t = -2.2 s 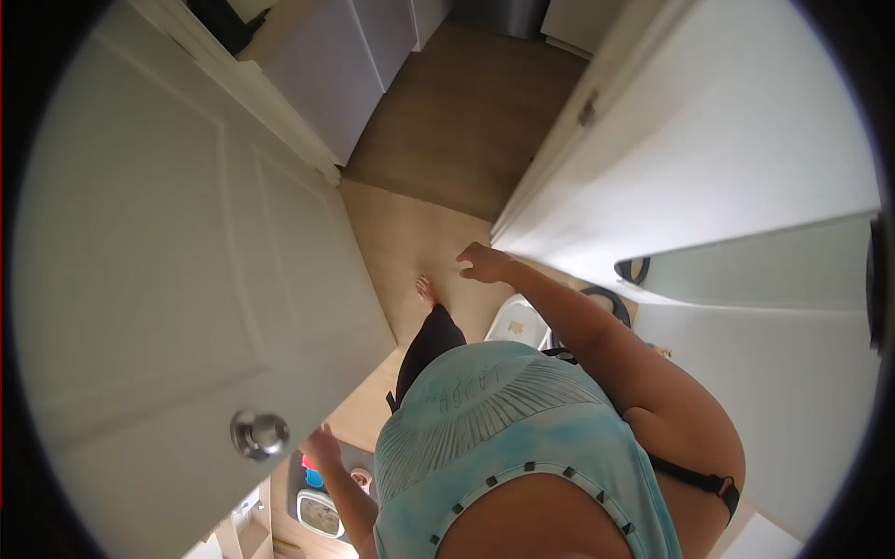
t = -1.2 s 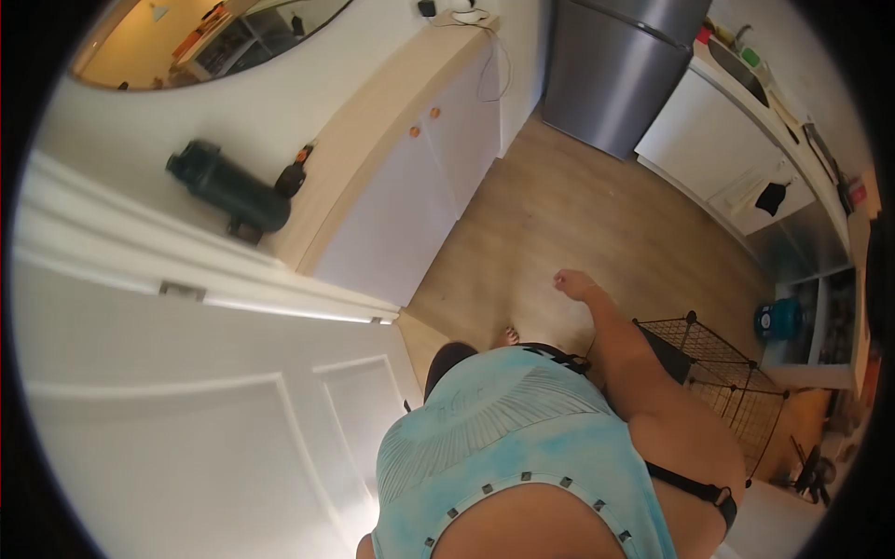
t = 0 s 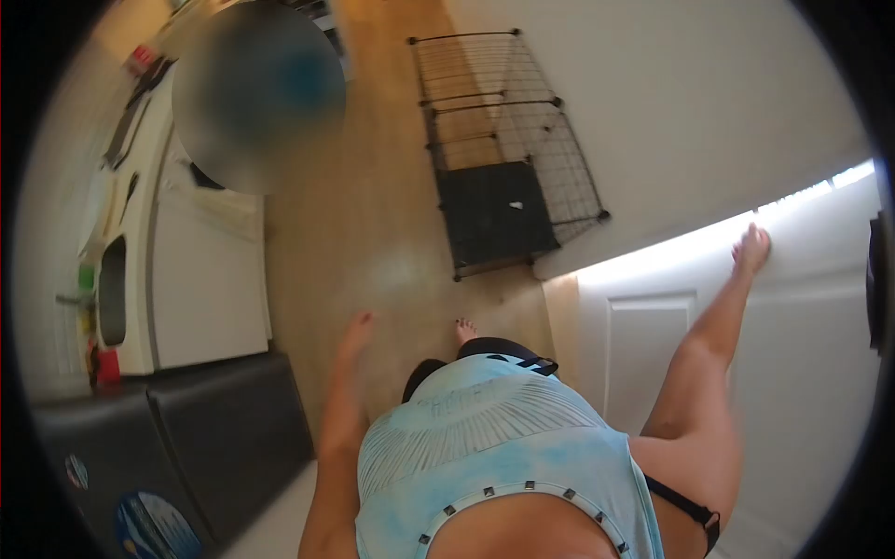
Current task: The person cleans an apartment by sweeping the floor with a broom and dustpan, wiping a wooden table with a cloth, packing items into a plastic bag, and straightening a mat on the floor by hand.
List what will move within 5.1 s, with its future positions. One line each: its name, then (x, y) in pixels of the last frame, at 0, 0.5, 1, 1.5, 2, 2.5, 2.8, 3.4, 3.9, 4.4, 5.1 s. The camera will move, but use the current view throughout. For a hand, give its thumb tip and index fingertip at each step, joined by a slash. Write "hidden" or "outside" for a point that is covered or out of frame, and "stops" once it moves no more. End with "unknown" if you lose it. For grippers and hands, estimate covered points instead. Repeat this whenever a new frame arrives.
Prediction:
white paneled door: (748, 384) (722, 356) (684, 401) hidden hidden hidden hidden hidden hidden hidden hidden
left hand: (375, 313)/(372, 314) (329, 284)/(327, 287) (297, 193)/(297, 198) (299, 92)/(299, 98) (344, 2)/(344, 8) outside outside outside outside outside (220, 6)/(219, 9)
right hand: (752, 219)/(755, 225) (733, 232)/(738, 239) (693, 214)/(710, 229) outside outside outside outside outside outside outside (202, 7)/(200, 10)

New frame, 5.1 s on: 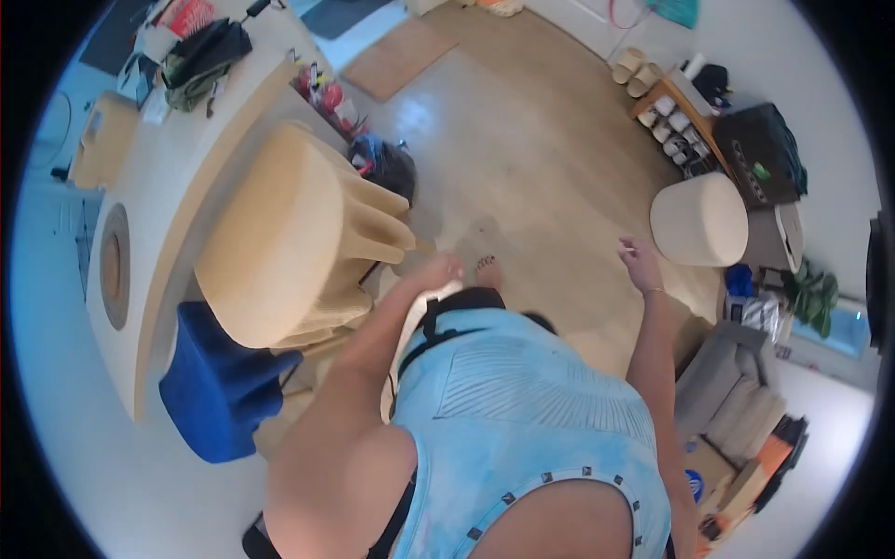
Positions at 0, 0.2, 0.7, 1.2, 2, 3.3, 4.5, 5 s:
gray-blue plastic bag with items: (385, 165) (385, 165) (385, 165) (382, 163) (435, 159) (373, 455) (194, 446) (145, 386)
left hand: (460, 268)/(461, 261) (462, 188)/(458, 189) (424, 156)/(428, 163) (473, 171)/(474, 175) (492, 226)/(498, 229) (371, 499)/(376, 497) (177, 471)/(178, 469) (124, 403)/(125, 402)
right hand: (627, 242)/(629, 233) (609, 204)/(610, 201) (439, 96)/(435, 98) (361, 139)/(374, 127) (431, 140)/(430, 142) (325, 491)/(326, 482) (156, 458)/(151, 456) (109, 394)/(109, 391)

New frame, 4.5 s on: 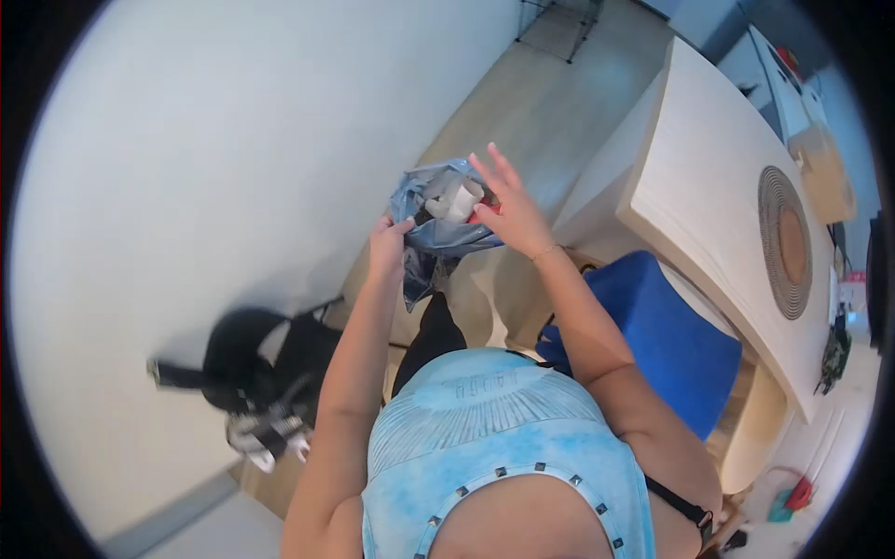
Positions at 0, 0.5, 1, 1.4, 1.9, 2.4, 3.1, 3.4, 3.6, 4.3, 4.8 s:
gray-blue plastic bag with items: (445, 217) (524, 7) outside outside outside outside outside outside outside outside outside
left hand: (415, 207)/(413, 205) (498, 33)/(495, 34) outside outside outside outside outside outside outside outside outside
right hand: (490, 185)/(484, 158) (558, 20)/(560, 21) outside outside outside outside outside outside outside outside outside

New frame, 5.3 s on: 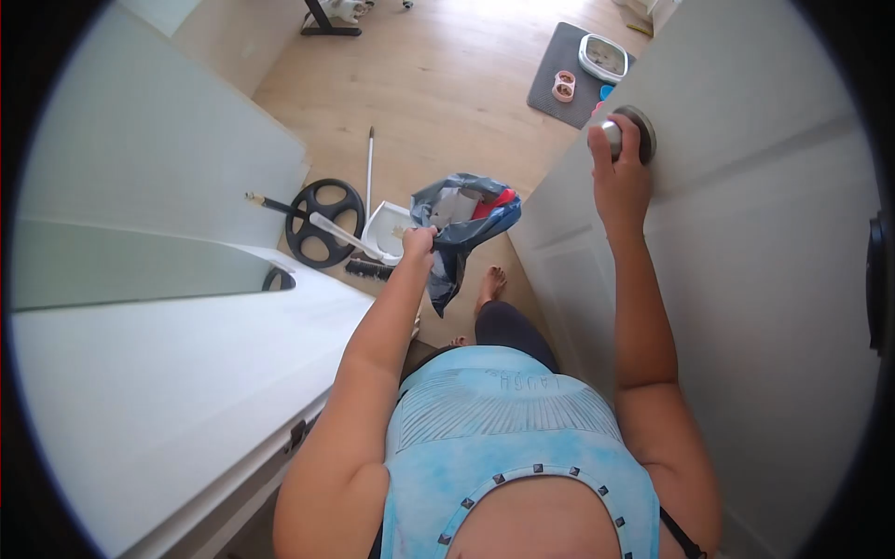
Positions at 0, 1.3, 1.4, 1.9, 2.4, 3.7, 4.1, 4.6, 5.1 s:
white paneled door: (713, 273) (650, 239) (649, 249) (609, 327) (592, 355) (541, 268) stops
gray-blue plastic bag with items: (461, 219) (562, 98) (569, 110) (579, 125) (581, 127) (577, 116) (559, 122) (530, 156) (520, 158)
left hand: (434, 221)/(426, 220) (532, 111)/(525, 108) (538, 120)/(530, 117) (546, 137)/(540, 134) (547, 134)/(542, 132) (540, 136)/(532, 134) (532, 152)/(527, 150) (529, 189)/(525, 191) (503, 180)/(495, 179)
right hand: (595, 125)/(607, 120) (594, 182)/(605, 180) (606, 183)/(618, 180) (588, 318)/(588, 335) (540, 324)/(534, 335) (601, 204)/(601, 206) (582, 161)/(580, 166) (543, 184)/(545, 182) (534, 186)/(539, 182)

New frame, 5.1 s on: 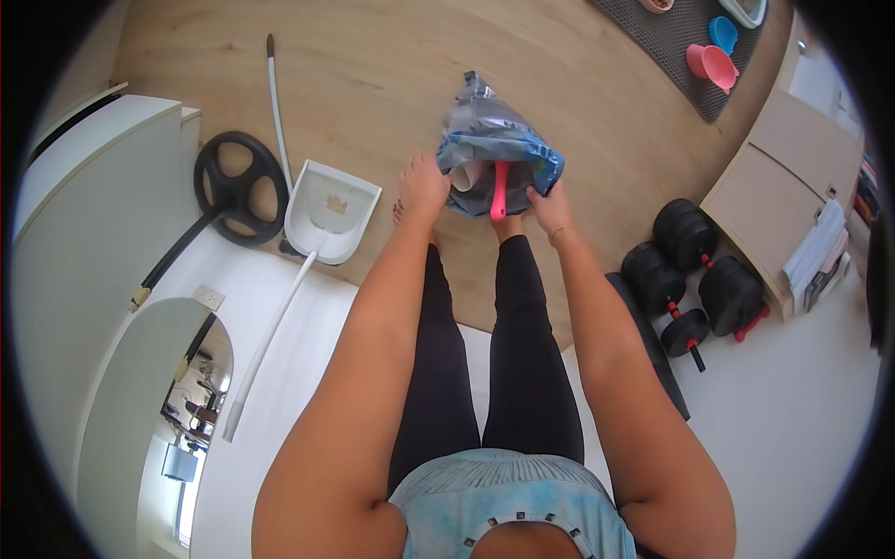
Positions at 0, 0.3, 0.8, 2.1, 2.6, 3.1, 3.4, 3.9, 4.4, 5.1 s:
gray-blue plastic bag with items: (495, 157) (518, 156) (507, 142) (365, 209) (358, 214) (345, 195) stops
left hand: (448, 164)/(429, 156) (453, 153)/(444, 154) (457, 141)/(434, 126) (316, 248)/(297, 235) (302, 267)/(282, 255) (374, 230)/(361, 221) (735, 124)/(708, 88) unknown
right hand: (528, 185)/(544, 173) (583, 188)/(590, 175) (569, 158)/(581, 134) (383, 247)/(378, 208) (406, 254)/(401, 221) unknown

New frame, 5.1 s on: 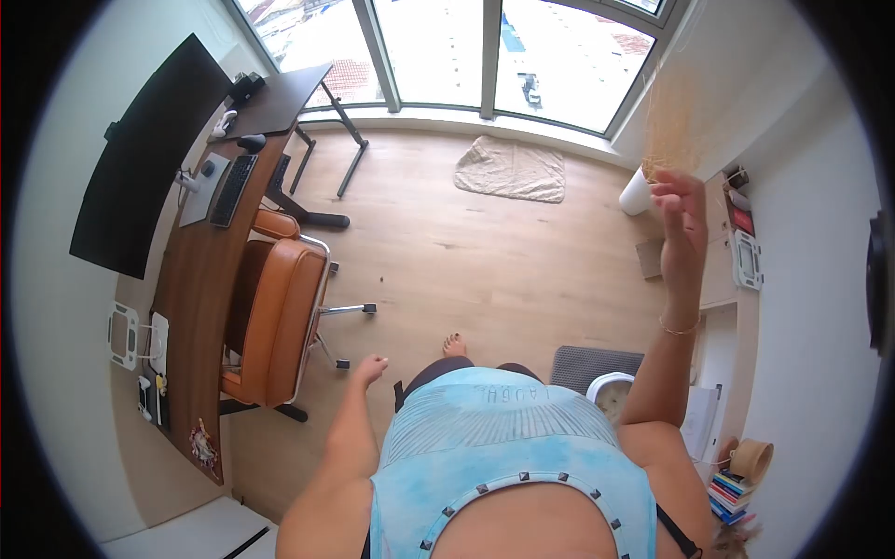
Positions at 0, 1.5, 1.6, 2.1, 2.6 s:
left hand: (388, 355)/(386, 360) (467, 155)/(469, 156) (471, 158)/(474, 159) (473, 149)/(471, 151) (457, 144)/(454, 147)
right hand: (671, 229)/(667, 202) (482, 162)/(486, 158) (481, 161)/(485, 158) (482, 164)/(486, 163) (481, 171)/(486, 163)

